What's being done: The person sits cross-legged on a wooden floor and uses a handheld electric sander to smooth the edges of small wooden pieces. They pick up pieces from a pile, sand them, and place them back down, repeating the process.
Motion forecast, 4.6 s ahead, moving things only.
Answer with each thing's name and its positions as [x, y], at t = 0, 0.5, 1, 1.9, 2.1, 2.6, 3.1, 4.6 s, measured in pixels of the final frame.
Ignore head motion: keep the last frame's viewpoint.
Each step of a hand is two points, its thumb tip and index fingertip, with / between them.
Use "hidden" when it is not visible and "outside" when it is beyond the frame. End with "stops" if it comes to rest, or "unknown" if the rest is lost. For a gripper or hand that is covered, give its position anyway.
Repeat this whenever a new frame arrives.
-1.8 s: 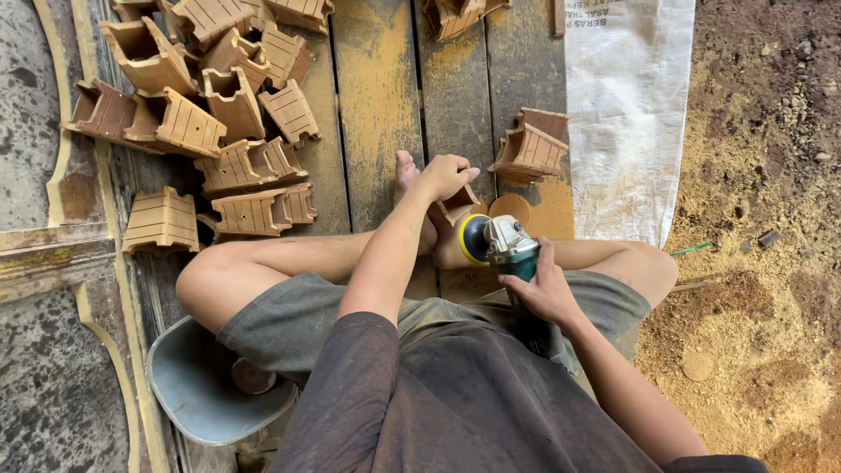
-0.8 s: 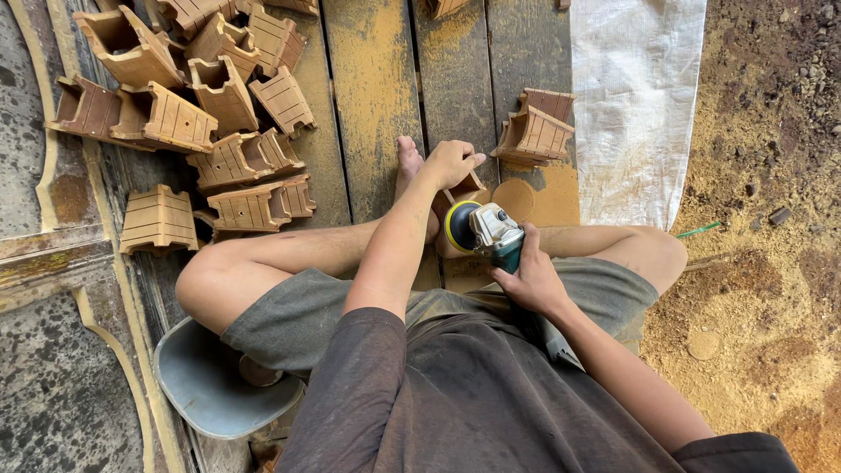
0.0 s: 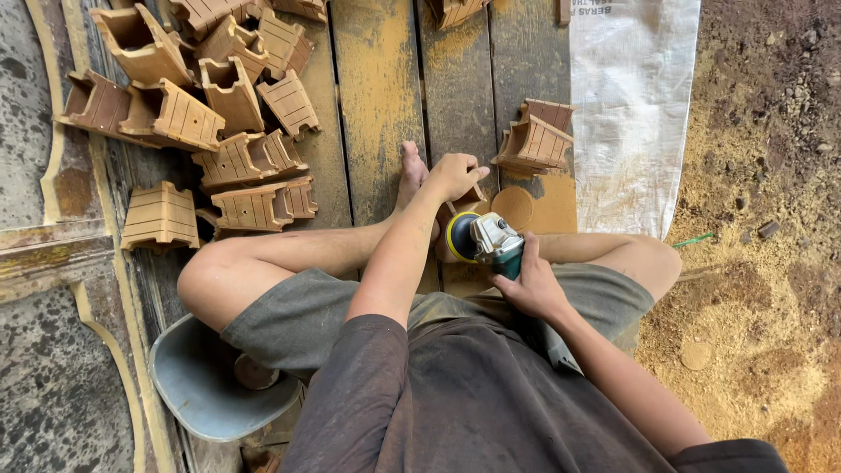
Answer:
green electric sander with yellow disc: [501, 250] [502, 249] [516, 252] [590, 275] [593, 268] [587, 264] [579, 263] [579, 270]
small dark wooden box: [464, 201] [465, 202] [463, 206] [473, 170] [531, 82] [564, 103] stops
small grooved wooden box: [250, 209] [250, 209] [250, 209] [250, 209] [250, 209] [250, 209] [250, 209] [421, 139]
left hand: [487, 170]/[475, 179] [486, 173]/[475, 182] [484, 169]/[468, 185] [471, 202]/[461, 143] [518, 112]/[530, 49] [571, 115]/[579, 95] [403, 116]/[381, 77] [415, 149]/[416, 117]
right hand: [494, 276]/[519, 239] [494, 275]/[520, 239] [502, 273]/[535, 238] [596, 265]/[586, 240] [602, 260]/[593, 236] [593, 258]/[587, 232] [582, 254]/[580, 232] [583, 258]/[584, 239]

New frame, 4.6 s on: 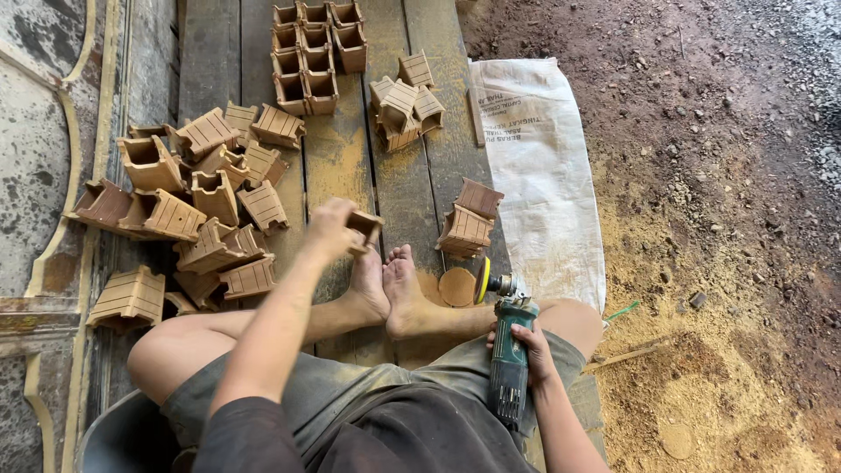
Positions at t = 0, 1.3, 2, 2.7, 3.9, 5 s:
green electric sander with yellow disc: [511, 339] [491, 320] [472, 317] [455, 309] [450, 310] [457, 310]
small grooved wooden box: [360, 230] [392, 267] [393, 276] [398, 280] stops
left hand: [357, 239]/[357, 213] [387, 263]/[404, 254] [413, 259]/[415, 265] [421, 256]/[417, 264] stops
right hand: [512, 327]/[512, 311] [482, 326]/[500, 310] [456, 339]/[484, 306] [441, 330]/[465, 290] [438, 332]/[462, 294] [444, 327]/[471, 295]

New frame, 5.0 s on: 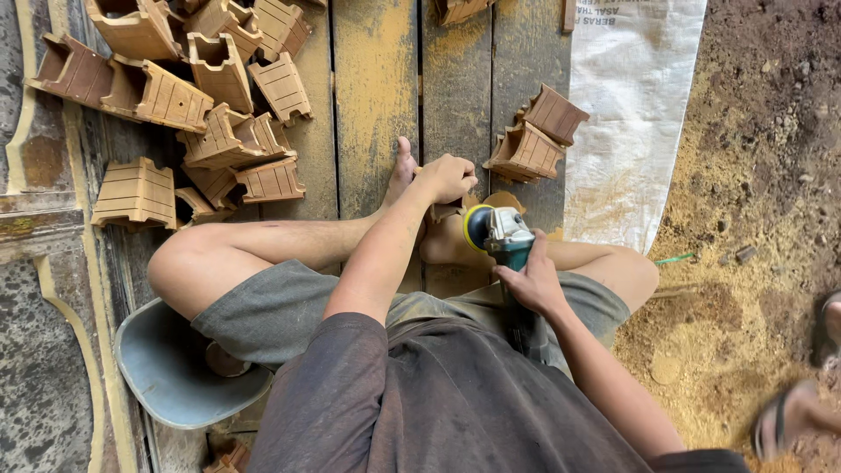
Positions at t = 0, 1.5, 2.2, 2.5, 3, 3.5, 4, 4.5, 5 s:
green electric sander with yellow disc: [511, 248] [499, 253] [490, 253] [494, 253] [486, 257] [496, 252] [492, 250] [494, 256] [531, 268]
left hand: [475, 180]/[468, 186] [475, 173]/[468, 182] [477, 170]/[471, 180] [477, 171]/[471, 179] [476, 170]/[471, 178] [475, 173]/[471, 180] [477, 171]/[473, 179] [475, 173]/[473, 181] [450, 182]/[459, 179]
right hand: [495, 267]/[528, 233] [485, 277]/[515, 234] [480, 280]/[505, 238] [484, 280]/[510, 240] [475, 285]/[500, 241] [481, 277]/[509, 237] [477, 275]/[507, 236] [479, 281]/[509, 241] [512, 281]/[552, 249]

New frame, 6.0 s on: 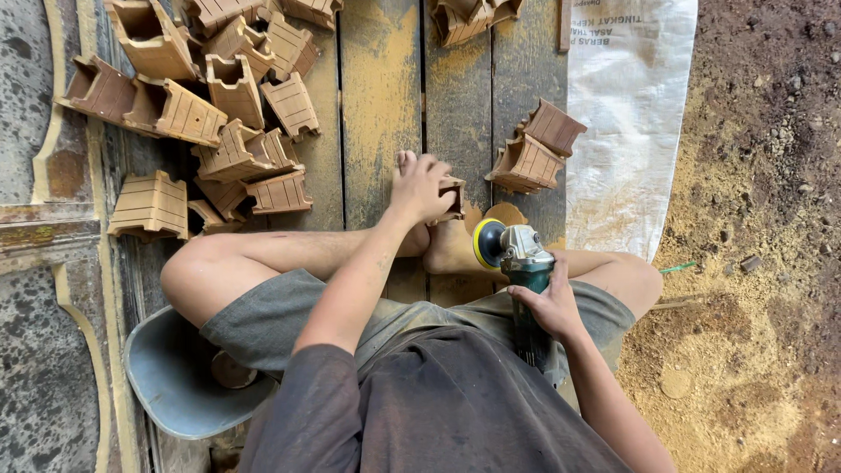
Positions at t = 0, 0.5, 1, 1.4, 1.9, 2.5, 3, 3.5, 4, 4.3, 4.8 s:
green electric sander with yellow disc: [527, 269] [523, 262] [504, 255] [505, 256] [519, 255] [505, 252] [514, 252] [504, 254] [506, 251] [505, 254] [520, 261]
left hand: [452, 193]/[450, 173] [475, 186]/[469, 195] stops
right hand: [508, 283]/[543, 250] [505, 277]/[542, 245] [490, 277]/[521, 239] [491, 276]/[521, 240] [504, 273]/[539, 240] [490, 274]/[522, 237] [497, 273]/[532, 238] [490, 275]/[519, 236] [488, 272]/[523, 233] [489, 273]/[525, 236] [502, 279]/[539, 248]

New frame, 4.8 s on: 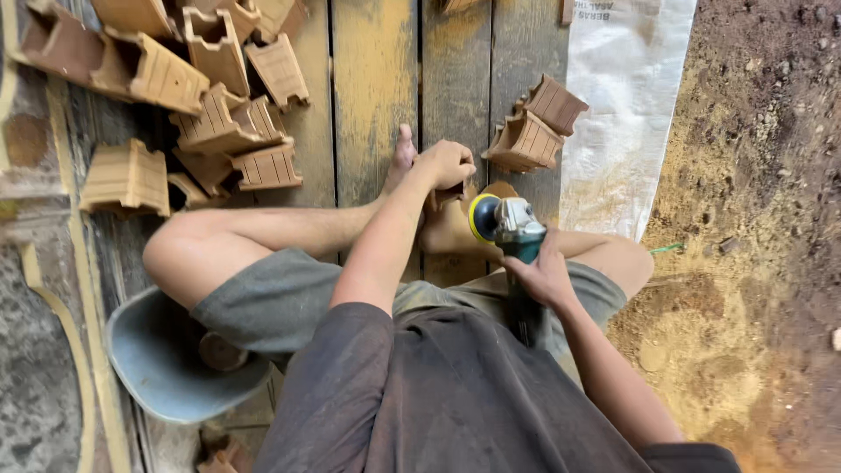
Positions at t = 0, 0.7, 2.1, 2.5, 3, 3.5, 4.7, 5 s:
green electric sander with yellow disc: [520, 240] [485, 240] [483, 243] [487, 241] [486, 242] [496, 242] [522, 247] [521, 246]
left hand: [473, 168]/[471, 171] [475, 160]/[471, 167] [476, 162]/[476, 165] [478, 162]/[478, 165] [476, 162]/[475, 166] [474, 162]/[471, 168] [441, 186]/[448, 152] [453, 188]/[465, 174]
right hand: [503, 259]/[539, 228] [478, 269]/[502, 227] [478, 271]/[500, 229] [481, 268]/[503, 227] [479, 268]/[503, 228] [485, 266]/[514, 226] [505, 269]/[542, 231] [504, 268]/[541, 231]

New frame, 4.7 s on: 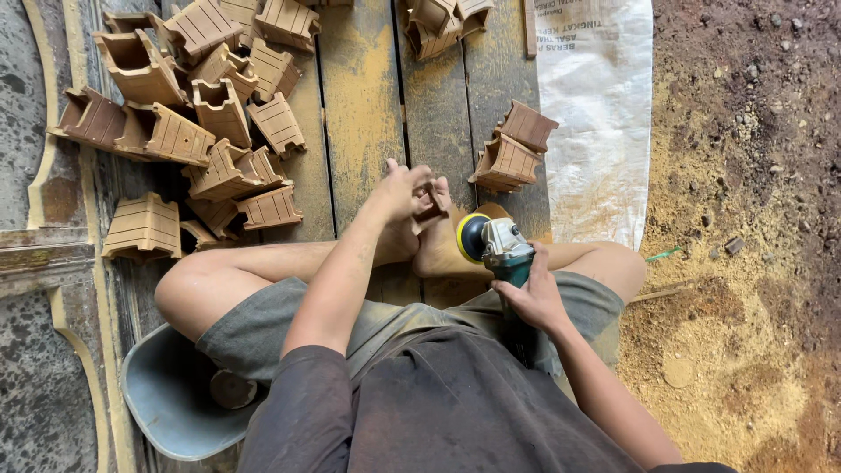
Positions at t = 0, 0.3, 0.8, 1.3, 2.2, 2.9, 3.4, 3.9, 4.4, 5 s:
green electric sander with yellow disc: [509, 259] [508, 258] [509, 258] [504, 255] [488, 245] [509, 248] [489, 246] [490, 250] [496, 246] [492, 252]
small grooved wooden box: [423, 204] [433, 213] [431, 205] [435, 210] [429, 211] [432, 209] [431, 211] [430, 213] [430, 212] [441, 208]
left hand: [428, 209]/[432, 178] [439, 210]/[451, 197] [451, 193]/[450, 188] [457, 189]/[455, 193] [456, 190]/[452, 192] [456, 190]/[453, 192] [457, 192]/[454, 192] [457, 193]/[453, 193] [455, 190]/[452, 193] [457, 180]/[454, 187]
right hand: [493, 281]/[526, 242] [493, 280]/[525, 242] [494, 277]/[528, 237] [491, 273]/[524, 237] [474, 264]/[503, 227] [492, 256]/[525, 225] [473, 264]/[504, 228] [477, 267]/[507, 231] [479, 260]/[512, 226] [477, 273]/[507, 234]

